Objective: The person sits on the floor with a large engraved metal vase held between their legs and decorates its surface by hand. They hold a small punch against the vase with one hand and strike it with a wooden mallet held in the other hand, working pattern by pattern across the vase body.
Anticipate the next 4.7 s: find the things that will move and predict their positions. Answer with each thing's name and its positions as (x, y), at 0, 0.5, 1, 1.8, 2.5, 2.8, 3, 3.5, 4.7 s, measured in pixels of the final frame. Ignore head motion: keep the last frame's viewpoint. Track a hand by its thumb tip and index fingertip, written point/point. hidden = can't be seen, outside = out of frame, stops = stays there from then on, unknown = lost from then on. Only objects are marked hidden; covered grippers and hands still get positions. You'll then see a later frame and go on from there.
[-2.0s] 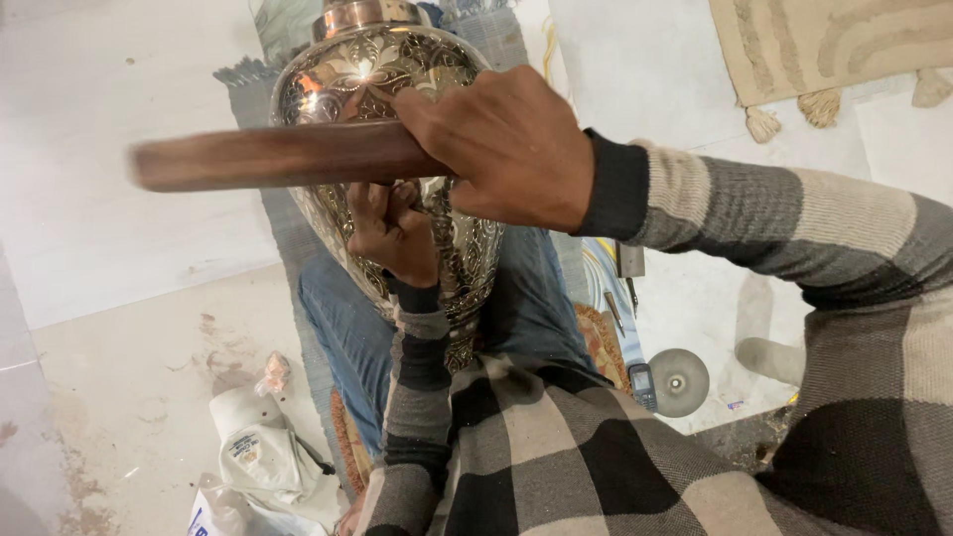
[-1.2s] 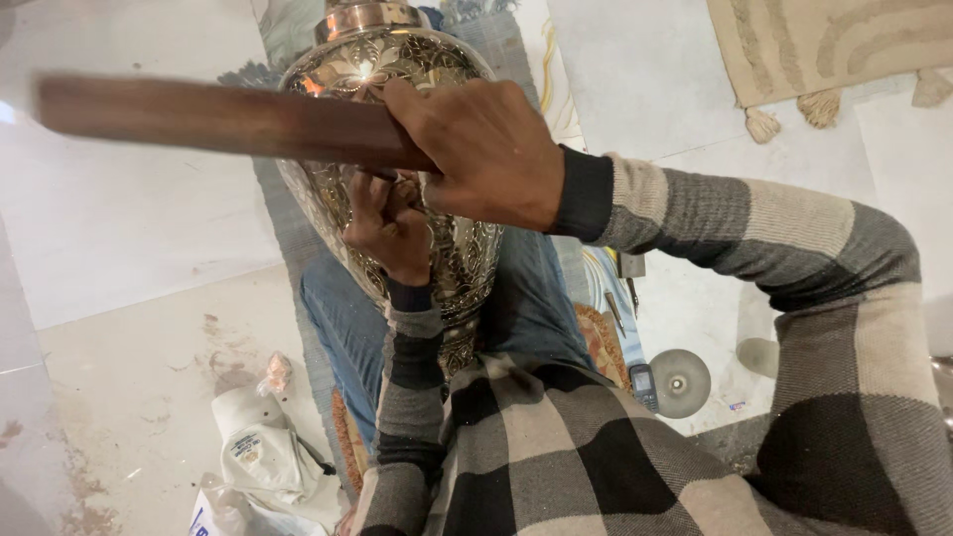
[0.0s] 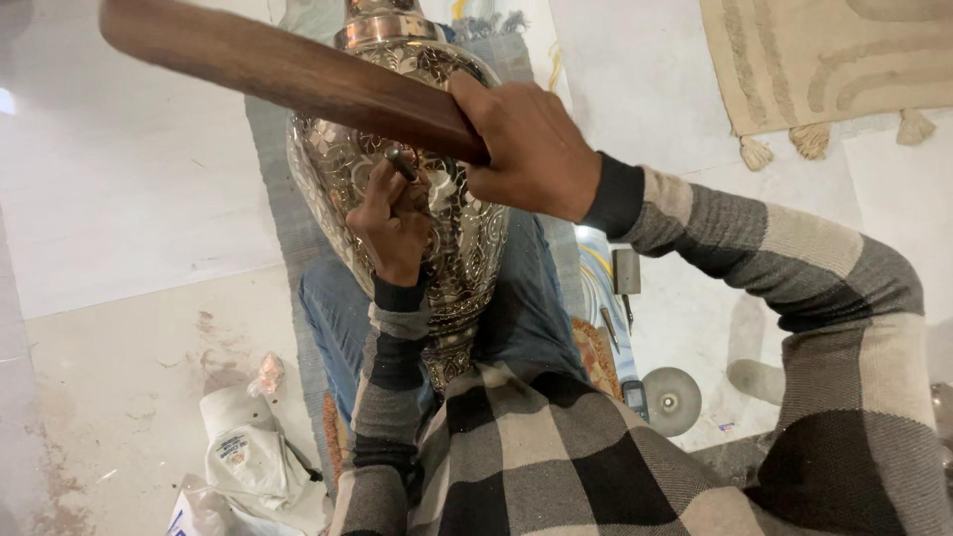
long wooden mallet stick: (328, 83) (362, 114) (389, 122) (407, 116) (436, 93) (475, 93) (492, 86) (458, 136) (523, 171)
small dark metal punch: (402, 165) (412, 169) (417, 168) (424, 166) (430, 168) (437, 167) (438, 166) (438, 169) (456, 184)
left hand: (406, 188)/(393, 153) (402, 180)/(401, 147) (394, 180)/(404, 143) (397, 182)/(420, 144) (409, 182)/(430, 154) (411, 185)/(431, 148) (415, 189)/(436, 153) (412, 183)/(441, 152) (421, 194)/(460, 164)
right hand: (482, 163)/(454, 76) (495, 172)/(472, 108) (492, 166)/(484, 111) (513, 178)/(509, 136) (526, 179)/(525, 145) (527, 188)/(537, 155) (528, 189)/(535, 157) (538, 206)/(543, 181) (537, 251)/(552, 240)

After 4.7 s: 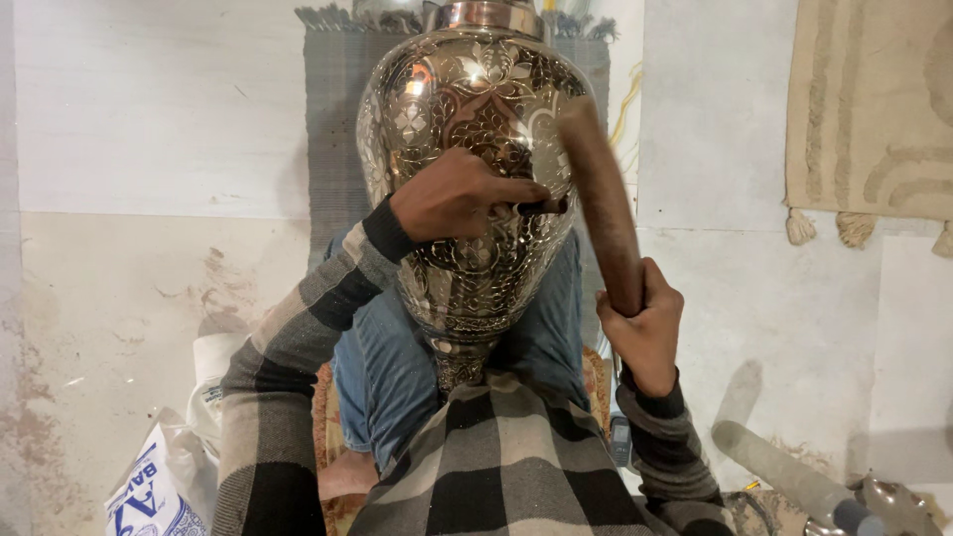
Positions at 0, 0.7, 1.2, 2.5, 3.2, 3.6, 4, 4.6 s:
long wooden mallet stick: (605, 208) (593, 268) (585, 237) (622, 181) (603, 187) (570, 192) (580, 224) (552, 203)
small dark metal punch: (536, 207) (480, 172) (517, 192) (518, 186) (519, 190) (514, 190) (503, 194) (505, 200)
left hand: (494, 205)/(549, 189) (479, 188)/(484, 148) (465, 189)/(508, 173) (470, 185)/(515, 175) (465, 191)/(513, 175) (468, 185)/(510, 178) (463, 186)/(503, 175) (472, 191)/(512, 179)
right hand: (596, 293)/(615, 287) (548, 338)/(561, 322) (561, 326)/(588, 308) (607, 267)/(631, 249) (603, 283)/(619, 264) (599, 291)/(613, 268) (568, 316)/(585, 295) (597, 281)/(612, 269)

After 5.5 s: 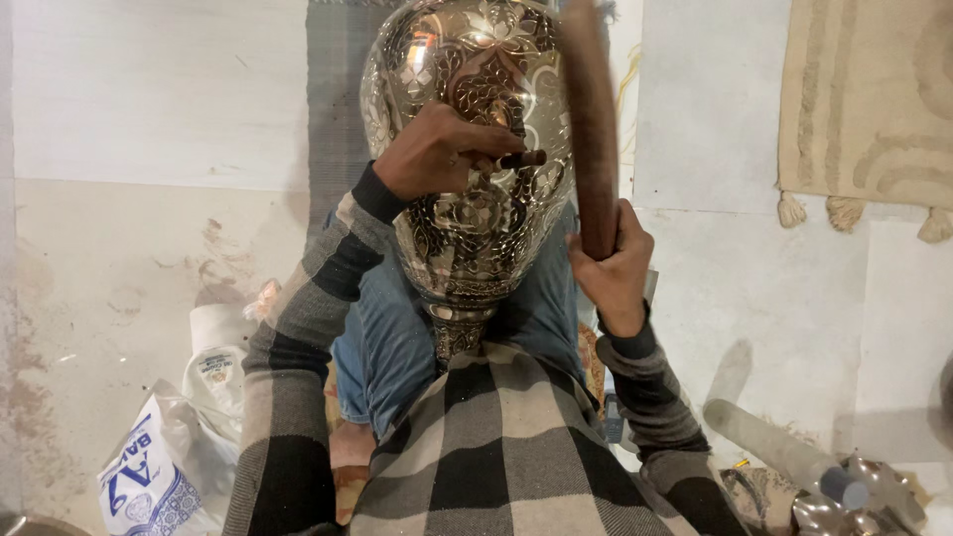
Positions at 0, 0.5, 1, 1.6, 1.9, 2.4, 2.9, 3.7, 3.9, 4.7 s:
long wooden mallet stick: (591, 134) (625, 158) (629, 162) (636, 177) (565, 169) (650, 190) (614, 221) (597, 130) (609, 143) (668, 185)
small dark metal punch: (520, 159) (522, 164) (520, 166) (523, 166) (519, 163) (520, 165) (479, 114) (505, 142) (504, 146) (510, 154)
left hand: (472, 153)/(516, 145) (481, 156)/(517, 148) (476, 153)/(523, 144) (484, 155)/(521, 151) (482, 155)/(519, 149) (475, 153)/(519, 146) (468, 142)/(477, 98) (457, 146)/(502, 127) (461, 154)/(501, 130) (468, 151)/(511, 140)
right hand: (574, 236)/(591, 225) (568, 232)/(589, 225) (570, 243)/(588, 234) (580, 258)/(599, 251) (566, 252)/(584, 239) (572, 259)/(590, 244) (555, 270)/(560, 271) (605, 193)/(622, 178) (615, 202)/(629, 190) (605, 232)/(617, 226)

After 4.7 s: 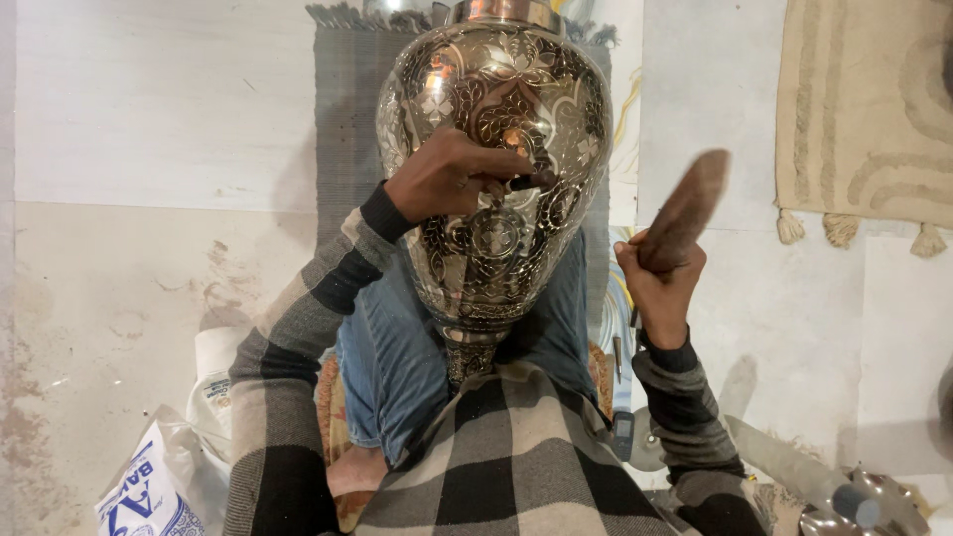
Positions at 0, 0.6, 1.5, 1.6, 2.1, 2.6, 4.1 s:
long wooden mallet stick: (685, 211) (650, 235) (646, 250) (606, 239) (635, 249) (616, 229) (633, 230)
right hand: (622, 257)/(635, 251) (618, 266)/(633, 265) (607, 279)/(617, 274) (606, 281)/(619, 279) (602, 280)/(622, 277) (587, 273)/(598, 272) (609, 263)/(622, 267)

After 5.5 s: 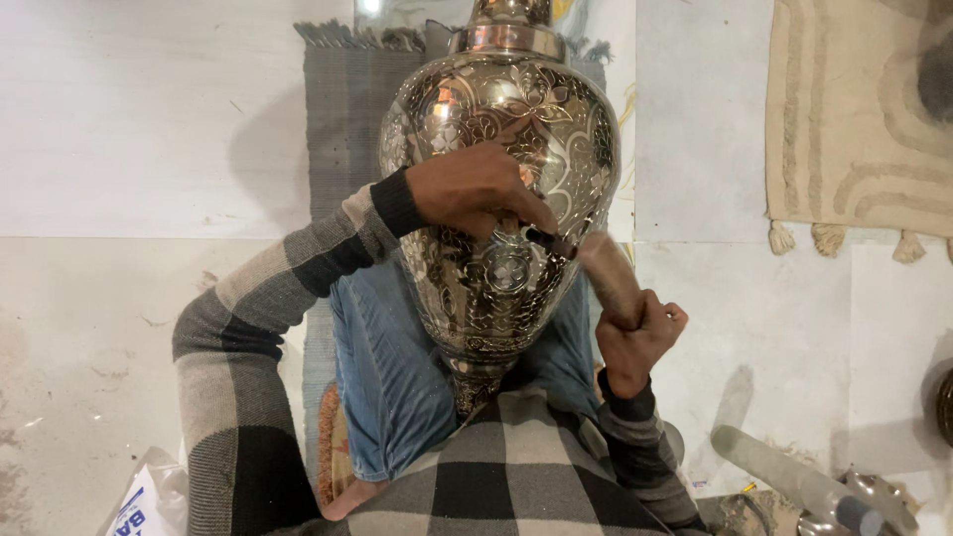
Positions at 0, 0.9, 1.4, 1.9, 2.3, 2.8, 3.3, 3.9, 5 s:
long wooden mallet stick: (612, 281) (607, 294) (675, 146) (538, 115) (516, 111) (525, 107) (548, 108) (547, 103) (616, 204)
small dark metal punch: (548, 241) (476, 155) (484, 169) (488, 169) (492, 166) (483, 167) (489, 168) (488, 165) (468, 141)
left hand: (501, 210)/(554, 229) (480, 183)/(478, 146) (466, 180)/(480, 151) (469, 181)/(489, 151) (468, 175)/(493, 159) (463, 172)/(484, 154) (470, 177)/(494, 153) (472, 174)/(491, 147) (488, 181)/(475, 124)
right hand: (613, 304)/(621, 305) (559, 335)/(572, 333) (618, 227)/(636, 193) (614, 204)/(629, 163) (617, 204)/(627, 163) (617, 213)/(625, 173) (598, 207)/(618, 173) (595, 206)/(616, 169) (563, 294)/(579, 283)

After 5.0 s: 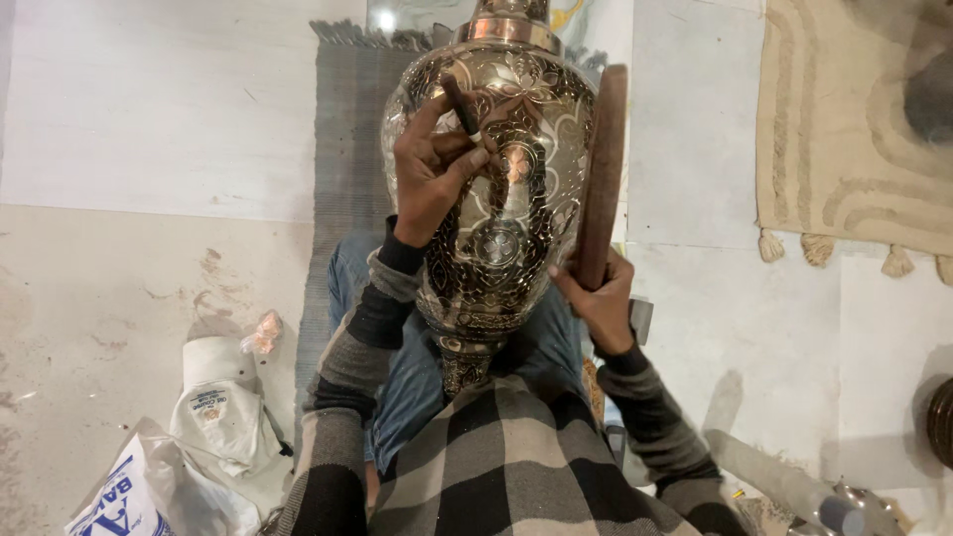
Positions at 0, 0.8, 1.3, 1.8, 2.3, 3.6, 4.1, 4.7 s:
long wooden mallet stick: (602, 182) (596, 185) (572, 46) (548, 61) (571, 96) (521, 95) (538, 100) (551, 103)
small dark metal punch: (462, 109) (536, 138) (532, 140) (531, 138) (531, 142) (521, 151) (524, 146) (535, 147)
left hand: (480, 149)/(469, 92) (532, 152)/(530, 121) (519, 171)/(526, 120) (517, 165)/(529, 113) (522, 145)/(532, 131) (509, 167)/(515, 127) (518, 144)/(521, 115) (534, 140)/(537, 115)
right hand: (550, 267)/(566, 258) (607, 266)/(623, 239) (675, 154)/(690, 99) (644, 142)/(665, 89) (654, 156)/(660, 105) (627, 153)/(632, 99) (631, 151)/(635, 99) (629, 156)/(639, 93)

